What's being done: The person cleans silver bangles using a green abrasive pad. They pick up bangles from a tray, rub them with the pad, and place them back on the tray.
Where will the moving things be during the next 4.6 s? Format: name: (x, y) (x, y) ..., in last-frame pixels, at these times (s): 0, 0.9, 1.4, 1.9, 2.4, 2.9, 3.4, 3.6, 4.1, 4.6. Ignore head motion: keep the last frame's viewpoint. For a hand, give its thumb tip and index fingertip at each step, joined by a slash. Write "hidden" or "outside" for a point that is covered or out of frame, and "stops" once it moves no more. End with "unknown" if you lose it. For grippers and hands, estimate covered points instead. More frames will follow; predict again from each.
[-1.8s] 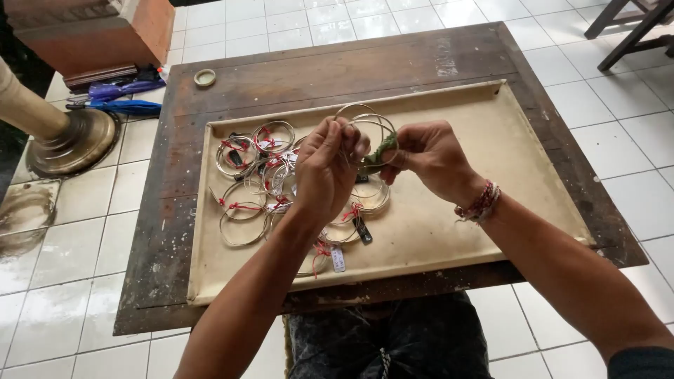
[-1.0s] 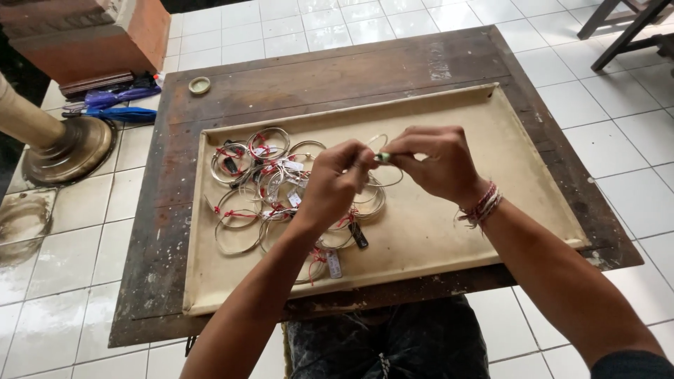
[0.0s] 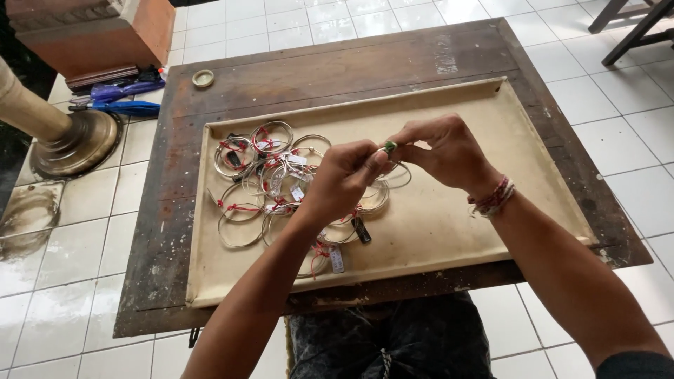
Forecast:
green abrasive pad: (390, 148) (397, 135) (498, 85) (495, 110) (512, 103) (480, 117) (418, 127) (406, 129) (403, 138) (405, 137)
silver bangle bundle with black tag: (386, 169) (385, 140) (490, 76) (486, 107) (486, 102) (480, 104) stops
silver bangle bundle with red tie: (368, 194) (368, 194) (368, 194) (368, 194) (368, 194) (368, 194) (369, 175) (367, 153) (359, 158) (360, 166)
left hand: (388, 154)/(389, 173) (367, 129)/(376, 118) (358, 132)/(360, 127) (362, 138)/(364, 136) (367, 142)/(367, 138) (373, 183)/(347, 178) (359, 158)/(359, 160) (360, 144)/(354, 140) (361, 150)/(356, 138) (363, 157)/(364, 132)
right hand: (383, 156)/(382, 151) (402, 131)/(400, 129) (500, 77)/(500, 80) (497, 100)/(495, 105) (521, 88)/(518, 89) (484, 101)/(483, 103) (427, 105)/(420, 111) (415, 111)/(410, 115) (410, 119)/(404, 125) (411, 119)/(405, 124)

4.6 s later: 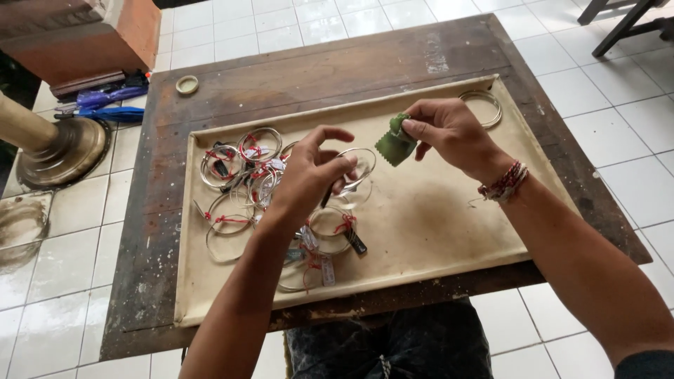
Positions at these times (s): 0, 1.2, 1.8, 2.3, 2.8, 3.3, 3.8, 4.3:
green abrasive pad: (396, 140) (395, 160) (396, 163) (401, 167) (398, 163) (397, 176) stops
silver bangle bundle with red tie: (351, 174) (373, 163) (376, 170) (382, 178) (380, 183) stops
left hand: (353, 163)/(354, 136) (376, 152)/(374, 133) (367, 142)/(378, 153) (382, 153)/(391, 166) (389, 158)/(391, 167) (381, 170)/(384, 174) (387, 164)/(388, 173) (384, 171)/(385, 170)
right hand: (402, 121)/(396, 126) (394, 160)/(388, 147) (401, 154)/(386, 162) (396, 157)/(391, 168) (390, 156)/(389, 164) (391, 171)/(391, 173) (395, 166)/(395, 170) (398, 172)/(394, 170)

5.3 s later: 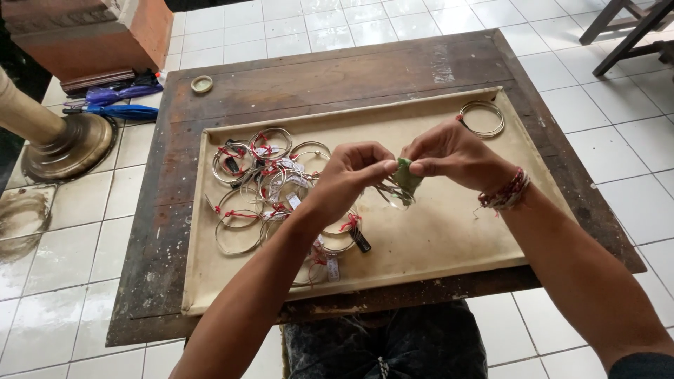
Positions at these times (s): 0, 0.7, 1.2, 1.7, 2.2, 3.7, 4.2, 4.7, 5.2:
green abrasive pad: (406, 177) (405, 172) (407, 175) (418, 165) (419, 163) (427, 163) (434, 178) (449, 140) (408, 166)
silver bangle bundle with red tie: (391, 185) (391, 184) (391, 184) (388, 180) (394, 175) (396, 170) (392, 178) (400, 192) (396, 191)
left hand: (399, 164)/(401, 166) (394, 163)/(394, 165) (399, 164)/(398, 168) (384, 152)/(392, 157) (388, 166)/(395, 169) (374, 159)/(375, 156) (387, 158)/(389, 150) (392, 155)/(396, 144) (389, 149)/(391, 138)
right hand: (402, 173)/(399, 176) (399, 163)/(400, 171) (399, 167)/(401, 174) (415, 159)/(410, 167) (420, 154)/(415, 160) (431, 162)/(431, 164) (434, 176)/(431, 179) (458, 128)/(446, 132) (421, 159)/(415, 163)

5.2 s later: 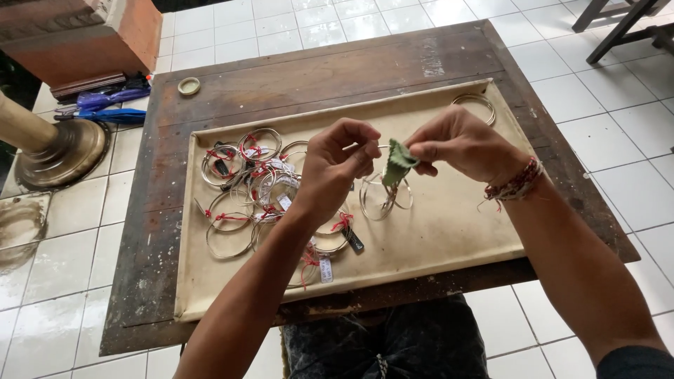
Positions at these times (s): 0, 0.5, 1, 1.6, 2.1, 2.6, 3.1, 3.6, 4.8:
green abrasive pad: (397, 163) (411, 159) (407, 164) (412, 156) (405, 166) (405, 175) (407, 172) (411, 146) (402, 161)
silver bangle bundle with red tie: (385, 188) (391, 178) (398, 188) (401, 184) (388, 179) (388, 183) (389, 183) (391, 169) (395, 183)
left hand: (376, 147)/(378, 135) (370, 138)/(375, 164) (381, 148)/(384, 174) (387, 141)/(399, 171) (389, 154)/(386, 184) (392, 159)/(390, 188) (397, 155)/(397, 184) (382, 141)/(393, 165) (389, 153)/(395, 173)
right hand: (410, 155)/(404, 159) (416, 148)/(410, 153) (401, 154)/(397, 160) (408, 142)/(405, 148) (399, 158)/(398, 164) (394, 170)/(391, 174) (396, 162)/(396, 170) (403, 133)/(398, 139) (403, 154)/(396, 155)

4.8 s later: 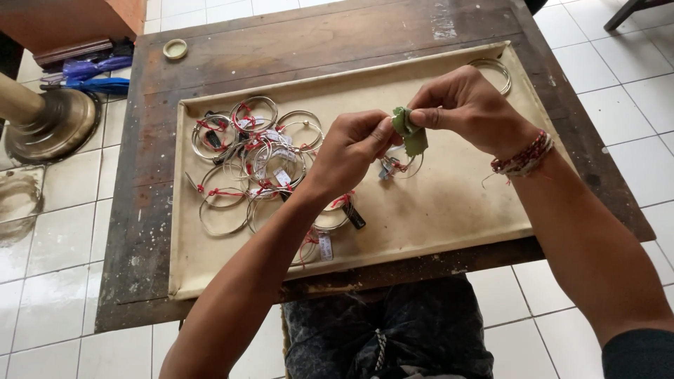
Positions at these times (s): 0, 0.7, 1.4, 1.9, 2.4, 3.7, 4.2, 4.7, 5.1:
green abrasive pad: (409, 131) (409, 130) (413, 130) (423, 117) (414, 128) (408, 128) (415, 114) (408, 126) (407, 126)
silver bangle bundle with red tie: (400, 156) (399, 156) (398, 150) (396, 145) (395, 148) (394, 150) (385, 147) (386, 153) (387, 157)
left hand: (394, 122)/(401, 144) (395, 120)/(399, 145) (393, 120)/(401, 134) (389, 115)/(403, 125) (389, 120)/(395, 136) (392, 122)/(392, 138) (384, 108)/(389, 130) (386, 113)/(389, 136) (391, 112)/(397, 132)
right hand: (411, 122)/(402, 124) (410, 121)/(401, 122) (418, 123)/(408, 122) (432, 111)/(421, 113) (419, 120)/(410, 122) (413, 122)/(404, 121) (414, 101)/(411, 106) (401, 117)/(399, 120) (399, 118)/(399, 124)

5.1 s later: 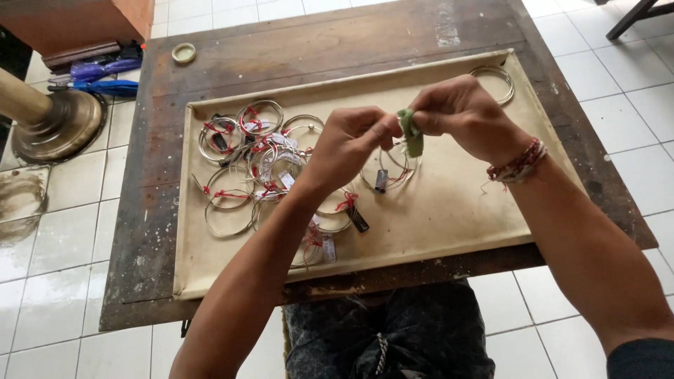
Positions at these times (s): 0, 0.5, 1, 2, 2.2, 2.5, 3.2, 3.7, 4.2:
green abrasive pad: (411, 132) (408, 129) (405, 145) (414, 129) (408, 142) (411, 132) (410, 134) (406, 148) (411, 127)
left hand: (396, 117)/(401, 137) (391, 121)/(388, 140) (398, 138)/(398, 150) (385, 118)/(385, 137) (400, 128)/(403, 143) (392, 119)/(396, 136) (391, 127)/(392, 140) (400, 136)/(401, 147) (384, 119)/(389, 126)
right hand: (404, 123)/(403, 129) (413, 122)/(404, 121) (405, 140)/(398, 136) (418, 118)/(409, 122) (399, 133)/(397, 139) (408, 121)/(404, 126) (411, 127)/(404, 132) (396, 140)/(393, 143) (414, 113)/(411, 121)

